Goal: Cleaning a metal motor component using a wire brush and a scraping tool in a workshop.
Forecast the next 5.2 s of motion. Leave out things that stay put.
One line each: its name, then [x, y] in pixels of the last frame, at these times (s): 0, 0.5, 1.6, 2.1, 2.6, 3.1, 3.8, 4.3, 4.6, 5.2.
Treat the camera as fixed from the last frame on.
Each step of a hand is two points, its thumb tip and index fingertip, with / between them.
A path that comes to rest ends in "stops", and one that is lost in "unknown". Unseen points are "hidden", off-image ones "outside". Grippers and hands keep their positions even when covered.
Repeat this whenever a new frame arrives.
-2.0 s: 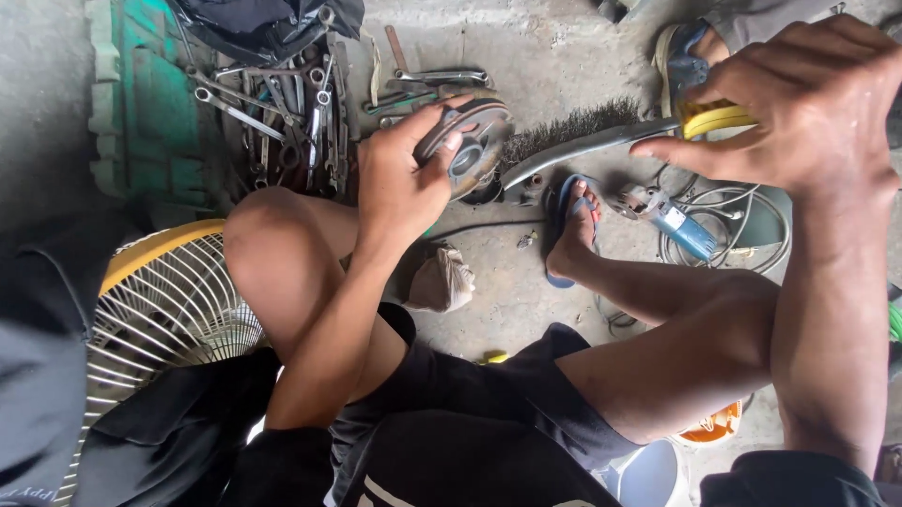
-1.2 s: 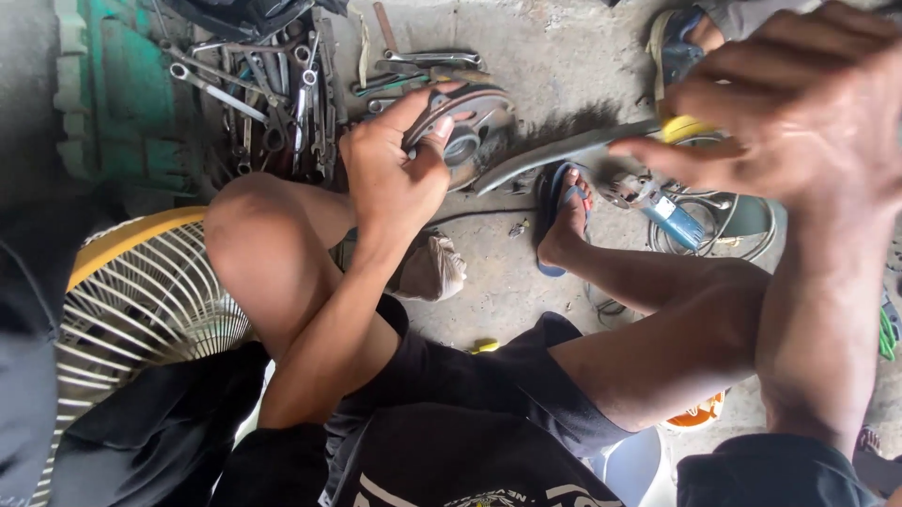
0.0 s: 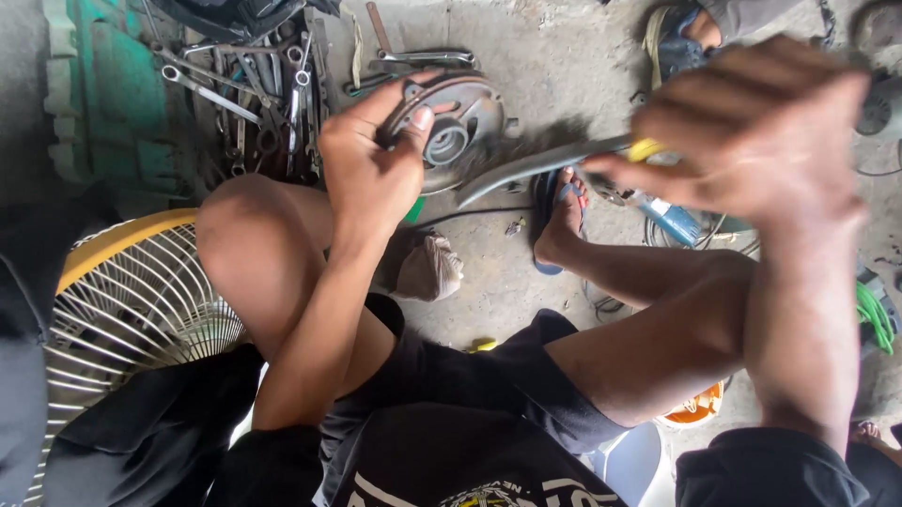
round metal motor end cover: [445, 134] [460, 141] [467, 138] [466, 138] [466, 143] [456, 142] [457, 141] [460, 138] [470, 149] [460, 143]
wire brush with yellow handle: [592, 148] [570, 166] [580, 171] [583, 171] [623, 162] [629, 158] [626, 149] [610, 158] [569, 176] [563, 172]
left hand: [428, 128]/[439, 76] [446, 133]/[457, 91] [444, 152]/[469, 91] [455, 132]/[458, 88] [448, 126]/[447, 80] [446, 129]/[450, 78] [437, 146]/[459, 88] [440, 155]/[466, 92] [452, 166]/[480, 104] [447, 151]/[462, 97]
right hand: [585, 131]/[668, 132] [570, 145]/[647, 151] [576, 152]/[654, 161] [582, 153]/[657, 168] [621, 148]/[695, 158] [626, 147]/[703, 151] [631, 133]/[711, 144] [608, 137]/[681, 156] [567, 160]/[634, 167] [560, 160]/[619, 159]

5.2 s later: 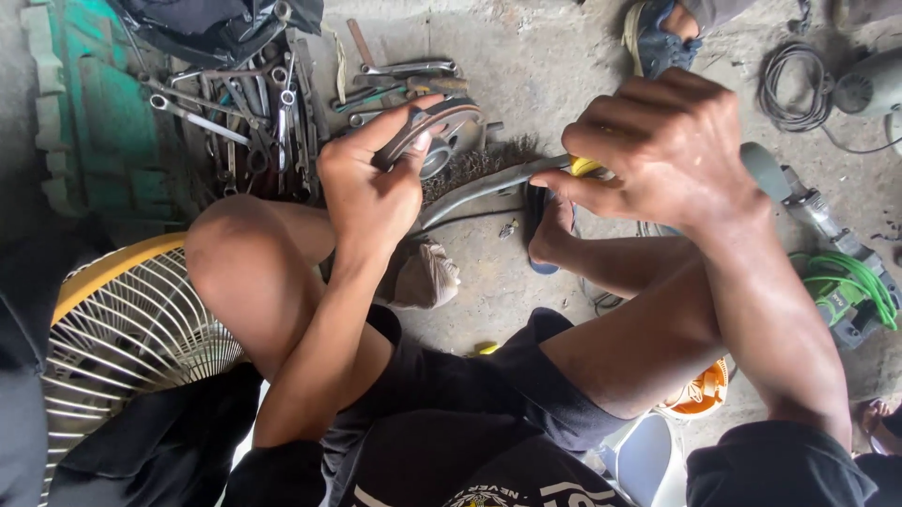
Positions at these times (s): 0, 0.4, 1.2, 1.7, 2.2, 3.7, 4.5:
round metal motor end cover: [434, 144] [454, 136] [454, 146] [458, 150] [436, 142] [456, 142] [446, 146]
wire brush with yellow handle: [540, 166] [550, 156] [566, 165] [545, 173] [609, 144] [560, 171] [599, 152]
left hand: [423, 152]/[431, 98] [422, 166]/[451, 95] [442, 152]/[451, 102] [429, 184]/[459, 113] [425, 139]/[427, 86] [438, 137]/[443, 88] [433, 136]/[436, 84]
right hand: [536, 154]/[595, 150] [555, 141]/[603, 136] [563, 166]/[620, 152] [545, 168]/[591, 152] [609, 126]/[677, 140] [563, 162]/[620, 158] [603, 131]/[663, 137]

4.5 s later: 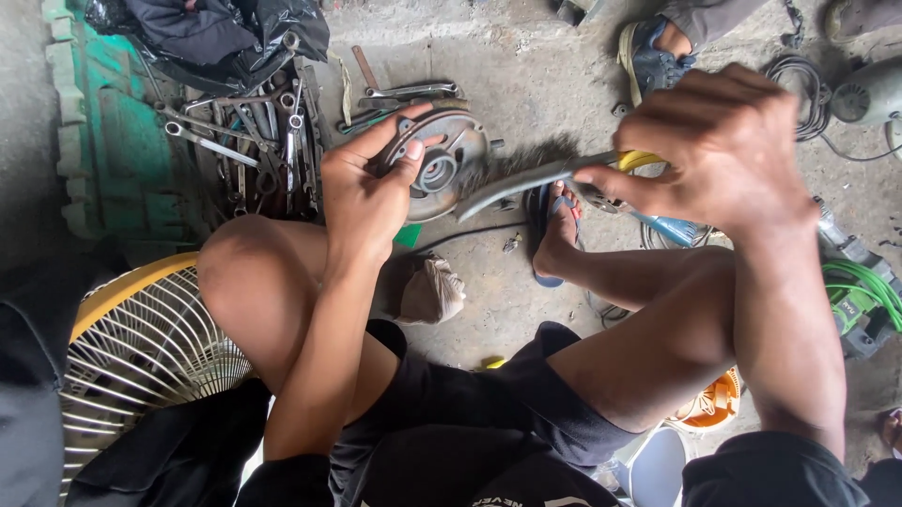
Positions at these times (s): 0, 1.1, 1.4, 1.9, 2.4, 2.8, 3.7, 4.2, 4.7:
round metal motor end cover: [435, 163] [440, 164] [445, 156] [442, 168] [441, 156] [441, 165] [444, 159] [421, 144] [449, 169]
wire brush with yellow handle: [582, 163] [582, 168] [569, 167] [558, 185] [554, 173] [593, 159] [561, 192] [600, 94] [474, 73]
left hand: [424, 155]/[424, 107] [418, 147]/[415, 106] [434, 166]/[439, 114] [432, 166]/[430, 118] [433, 159]/[428, 112] [435, 160]/[432, 113] [421, 144]/[411, 102] [381, 139]/[371, 103] [417, 200]/[394, 169]
right hand: [584, 144]/[641, 147] [590, 154]/[641, 149] [569, 151]/[639, 151] [561, 167]/[616, 167] [554, 161]/[616, 163] [586, 141]/[655, 151] [567, 172]/[625, 175] [636, 117]/[650, 108] [485, 156]/[483, 170]

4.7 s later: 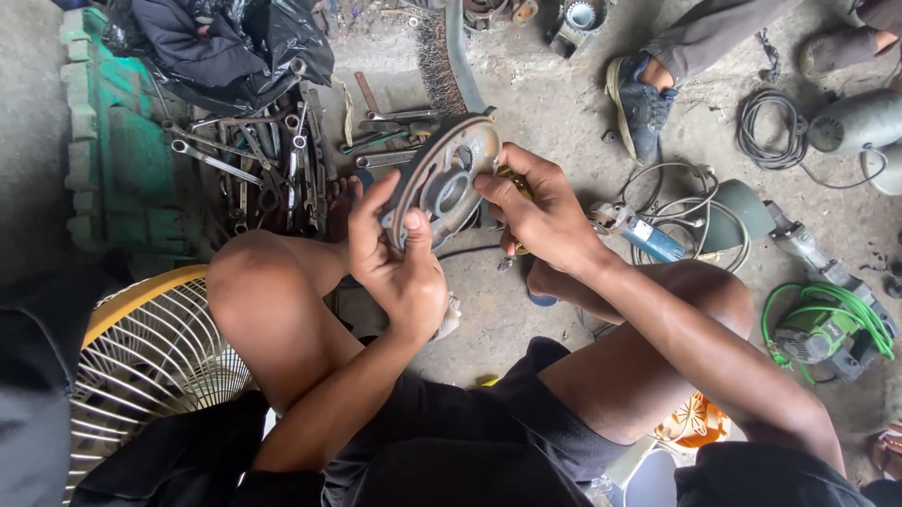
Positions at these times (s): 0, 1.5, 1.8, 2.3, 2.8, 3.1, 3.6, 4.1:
round metal motor end cover: [447, 183] [407, 160] [399, 137] [434, 146] [434, 172] [455, 173] [439, 168] [442, 175]
wire brush with yellow handle: [469, 96] [507, 130] [470, 217] [489, 208] [495, 231] [514, 225] [494, 265] [494, 247]
left hand: [417, 212]/[395, 183] [403, 149]/[386, 149] [414, 143]/[397, 141] [446, 153]/[426, 151] [439, 166]/[422, 157] [460, 165]/[449, 166] [425, 155]/[429, 163] [431, 162]/[418, 170]
right hand: [480, 172]/[478, 184] [525, 192]/[534, 125] [487, 268]/[481, 226] [500, 262]/[499, 221] [508, 276]/[502, 234] [523, 280]/[522, 236] [503, 309]/[503, 266] [500, 302]/[505, 254]

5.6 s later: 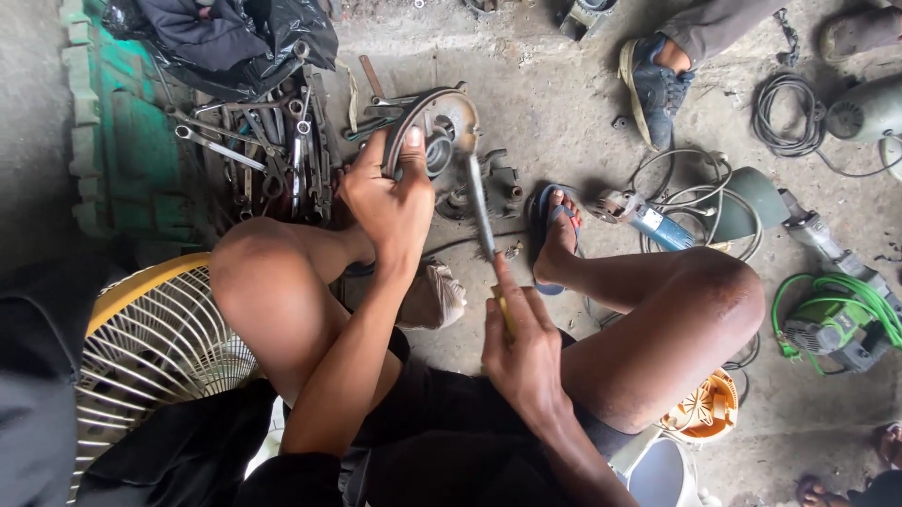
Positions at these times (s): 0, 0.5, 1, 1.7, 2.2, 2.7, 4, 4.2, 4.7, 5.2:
round metal motor end cover: [433, 142] [457, 163] [431, 151] [466, 153] [459, 157] [460, 153] [481, 173] [466, 185] [451, 173] [448, 159]
wire brush with yellow handle: [489, 249] [501, 219] [486, 230] [508, 214] [498, 241] [509, 217] [524, 222] [515, 231] [505, 236] [509, 238]
left hand: [416, 135]/[419, 130] [442, 133]/[439, 144] [424, 128]/[422, 132] [453, 132]/[450, 133] [447, 137]/[443, 135] [443, 135]/[440, 137] [465, 150]/[463, 160] [456, 157]/[449, 164] [443, 148]/[438, 148] [436, 143]/[428, 147]
right hand: [494, 308]/[498, 257] [501, 278]/[507, 230] [491, 290]/[491, 240] [504, 280]/[515, 226] [504, 295]/[512, 244] [506, 287]/[513, 238] [518, 289]/[519, 238] [523, 290]/[516, 242] [513, 292]/[507, 243] [515, 300]/[510, 245]

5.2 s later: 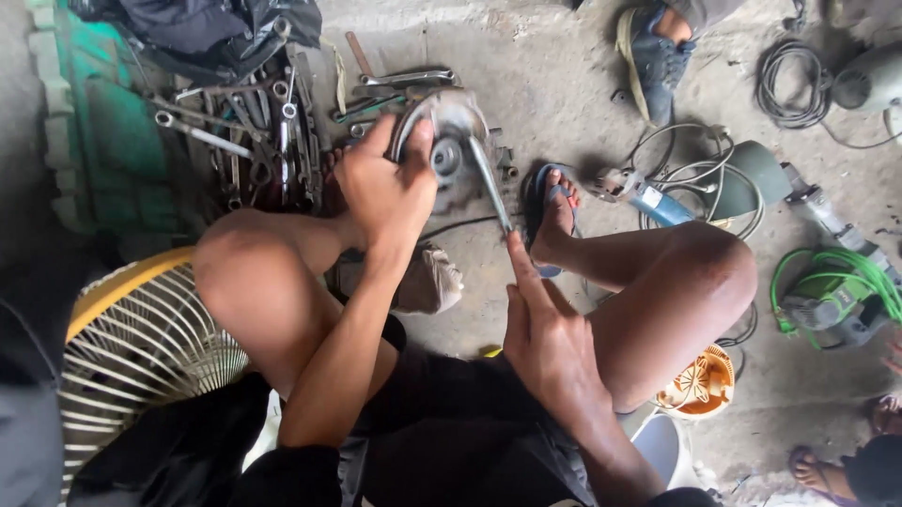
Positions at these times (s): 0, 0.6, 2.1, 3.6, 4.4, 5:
round metal motor end cover: [443, 149] [465, 157] [466, 162] [487, 188] [482, 246] [486, 286]
wire brush with yellow handle: [506, 230] [508, 230] [517, 205] [627, 156] [647, 144] [660, 151]
left hand: [430, 132]/[422, 137] [444, 146]/[435, 130] [450, 148]/[447, 159] [448, 171]/[449, 146] [476, 234]/[461, 226] [494, 293]/[471, 275]
right hand: [513, 293]/[507, 237] [508, 292]/[509, 234] [520, 262]/[519, 215] [587, 241]/[651, 169] [537, 266]/[650, 186] [546, 260]/[657, 208]

